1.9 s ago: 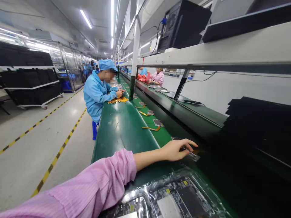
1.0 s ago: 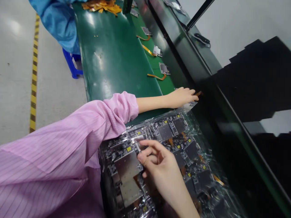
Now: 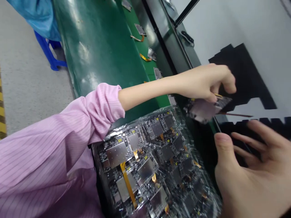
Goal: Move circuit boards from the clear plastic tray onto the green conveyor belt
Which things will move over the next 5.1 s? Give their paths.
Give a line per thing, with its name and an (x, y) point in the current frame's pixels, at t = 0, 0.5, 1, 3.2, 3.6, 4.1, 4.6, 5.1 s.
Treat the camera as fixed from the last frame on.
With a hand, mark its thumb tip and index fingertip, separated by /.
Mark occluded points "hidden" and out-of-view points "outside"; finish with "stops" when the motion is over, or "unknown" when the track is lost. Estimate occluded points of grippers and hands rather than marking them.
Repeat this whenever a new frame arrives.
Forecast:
circuit board with orange ribbon: (205, 110) (169, 159) (145, 148) (139, 147) stops
circuit board with orange ribbon: (158, 74) (158, 74) (158, 74) (185, 135) (196, 132) (197, 135) (199, 143) (208, 150)
circuit board with orange ribbon: (152, 54) (152, 54) (152, 54) hidden hidden hidden (195, 131) (193, 140)
left hand: (211, 97)/(229, 94) (221, 102)/(205, 108) (183, 93)/(178, 90) (190, 96)/(191, 96) (177, 105)/(185, 106) (169, 114)/(174, 118) (182, 124)/(184, 120) (177, 134)/(183, 129)
right hand: (218, 131)/(251, 119) (176, 146)/(177, 158) (147, 136)/(153, 146) (189, 131)/(193, 135) (201, 135)/(205, 132) (200, 136)/(203, 133) (203, 146)/(209, 145) (212, 154)/(217, 152)

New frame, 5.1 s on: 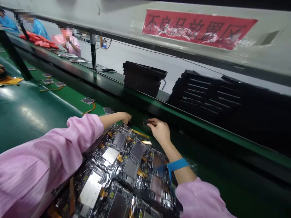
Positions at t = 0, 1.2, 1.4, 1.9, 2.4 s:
circuit board with orange ribbon: (145, 124) (63, 215) outside outside outside
circuit board with orange ribbon: (127, 126) outside outside (28, 207) (78, 206)
left hand: (125, 129)/(130, 123) outside outside outside outside
right hand: (149, 124)/(147, 121) (75, 190)/(82, 189) (73, 195)/(80, 191) (50, 182)/(49, 190) (75, 176)/(85, 170)

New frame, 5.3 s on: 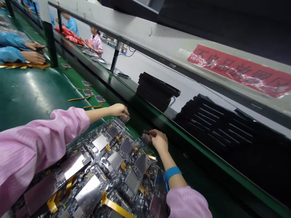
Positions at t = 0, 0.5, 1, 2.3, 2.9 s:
circuit board with orange ribbon: (125, 118) (131, 125) outside stops
circuit board with orange ribbon: (147, 139) hidden hidden outside (110, 217)
left hand: (127, 117)/(128, 116) (133, 113)/(131, 115) outside (46, 207)/(64, 200) (88, 115)/(90, 114)

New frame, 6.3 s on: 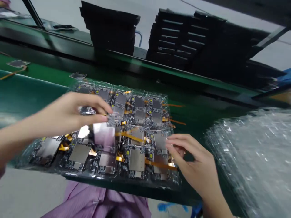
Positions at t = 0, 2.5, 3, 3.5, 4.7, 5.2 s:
circuit board with orange ribbon: (105, 136) (138, 141) stops
circuit board with orange ribbon: (78, 76) (105, 72) (129, 92) (208, 153) (161, 159) (158, 150)
left hand: (105, 117)/(107, 112) (111, 76)/(105, 70) unknown
right hand: (170, 143)/(165, 144) (201, 140)/(205, 141) (207, 144)/(209, 144) unknown

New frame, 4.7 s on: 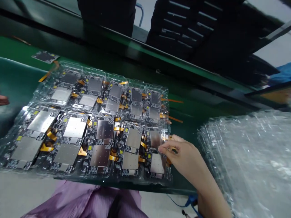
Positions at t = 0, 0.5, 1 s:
right hand: (162, 145)/(161, 150) (158, 146)/(159, 146) (147, 147)/(149, 149)

